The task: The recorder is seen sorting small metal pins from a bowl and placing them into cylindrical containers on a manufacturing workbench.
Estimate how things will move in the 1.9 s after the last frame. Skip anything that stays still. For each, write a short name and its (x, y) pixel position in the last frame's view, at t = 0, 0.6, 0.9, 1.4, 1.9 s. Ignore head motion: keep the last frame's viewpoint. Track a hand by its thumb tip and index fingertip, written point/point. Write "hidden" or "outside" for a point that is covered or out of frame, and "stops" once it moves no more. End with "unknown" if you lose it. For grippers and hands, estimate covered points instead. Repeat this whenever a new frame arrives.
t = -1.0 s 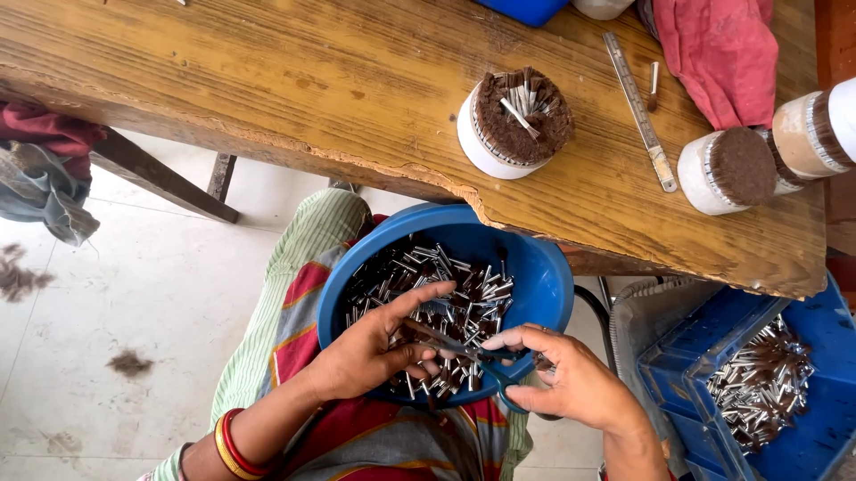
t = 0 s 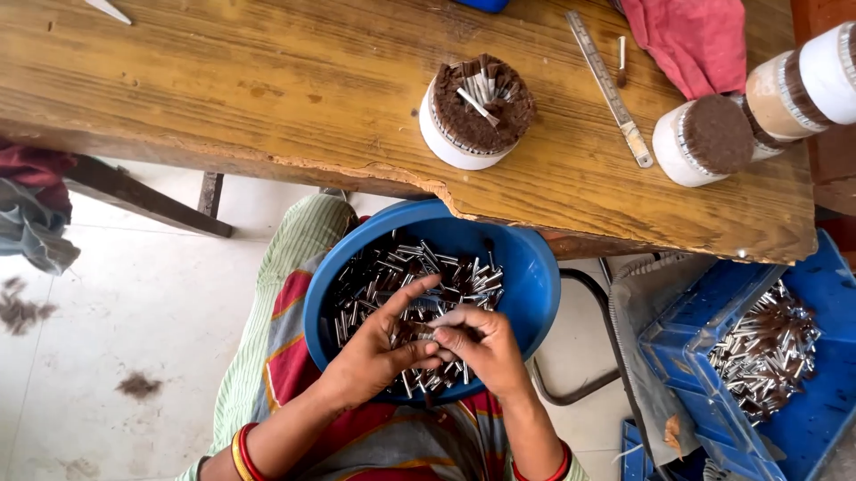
bunch of metal pins with brown bristles: (423, 335) (418, 333) (415, 330) (393, 322) (387, 310)
left hand: (432, 343)/(436, 277) (433, 344)/(436, 278) (431, 339)/(436, 279) (403, 288)/(413, 266) (392, 303)/(397, 283)
right hand: (458, 317)/(452, 321) (455, 309)/(451, 320) (454, 304)/(449, 314) (411, 320)/(410, 307) (445, 273)/(445, 255)

